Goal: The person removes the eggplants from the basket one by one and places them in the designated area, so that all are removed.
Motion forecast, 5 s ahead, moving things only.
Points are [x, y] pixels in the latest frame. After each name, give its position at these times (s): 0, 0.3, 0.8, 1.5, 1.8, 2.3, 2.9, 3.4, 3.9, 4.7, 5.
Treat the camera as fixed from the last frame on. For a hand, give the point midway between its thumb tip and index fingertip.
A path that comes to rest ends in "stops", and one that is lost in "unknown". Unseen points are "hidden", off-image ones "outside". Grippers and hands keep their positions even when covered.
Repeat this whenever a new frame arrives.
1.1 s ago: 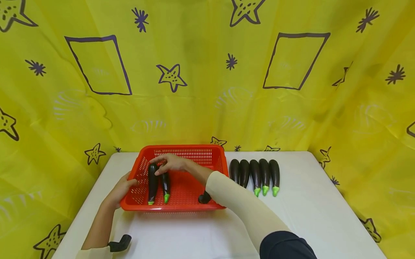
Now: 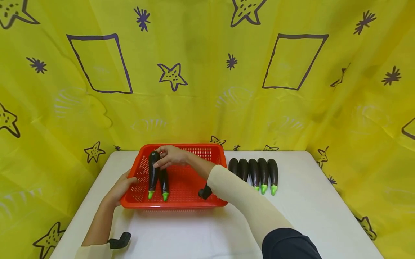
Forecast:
dark purple eggplant with green stem: [154, 173] [158, 167] [170, 160] [182, 161] [189, 162] [203, 160] [214, 159] [227, 158] [247, 160] [266, 163] [272, 164]
right hand: [157, 160] [162, 156] [171, 149] [185, 150] [191, 150] [205, 148] [217, 146] [230, 145] [250, 145] [271, 149] [277, 151]

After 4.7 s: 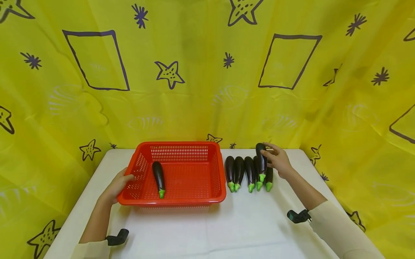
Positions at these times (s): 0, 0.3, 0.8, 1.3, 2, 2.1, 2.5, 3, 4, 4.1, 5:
dark purple eggplant with green stem: [261, 160] [267, 161] [275, 165] [278, 170] stops
right hand: [266, 147] [272, 149] [279, 152] [282, 157] [280, 158] [280, 158] [282, 156] [277, 151] [250, 145] [246, 145] [223, 145]

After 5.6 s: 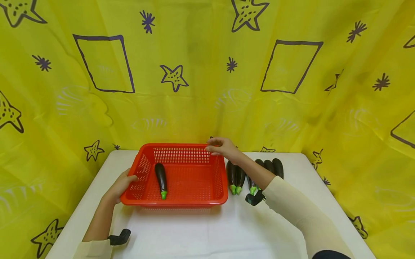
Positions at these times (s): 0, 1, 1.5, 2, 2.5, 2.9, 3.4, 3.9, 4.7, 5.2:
right hand: [210, 146] [189, 150] [182, 152] [174, 161] [168, 167] [164, 169] stops

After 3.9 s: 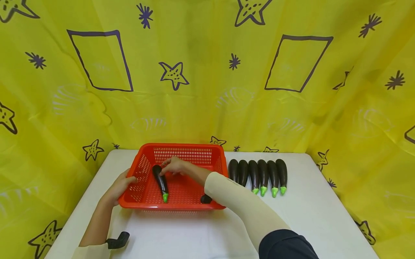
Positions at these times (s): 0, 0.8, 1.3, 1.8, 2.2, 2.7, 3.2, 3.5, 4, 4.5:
dark purple eggplant with green stem: [161, 182] [161, 182] [161, 181] [166, 177] [172, 174] [181, 170] [191, 164] [198, 163] [208, 162] [221, 161]
right hand: [162, 171] [162, 172] [164, 171] [167, 166] [171, 163] [182, 158] [194, 151] [201, 150] [212, 149] [226, 150]

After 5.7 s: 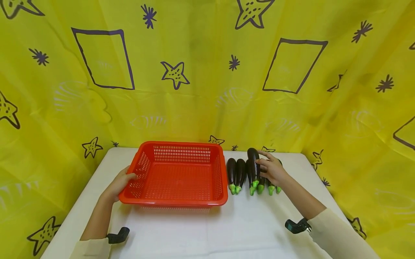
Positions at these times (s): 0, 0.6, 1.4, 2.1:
dark purple eggplant with green stem: [254, 168] [268, 169] [288, 170] hidden
right hand: [260, 155] [273, 158] [293, 162] unknown

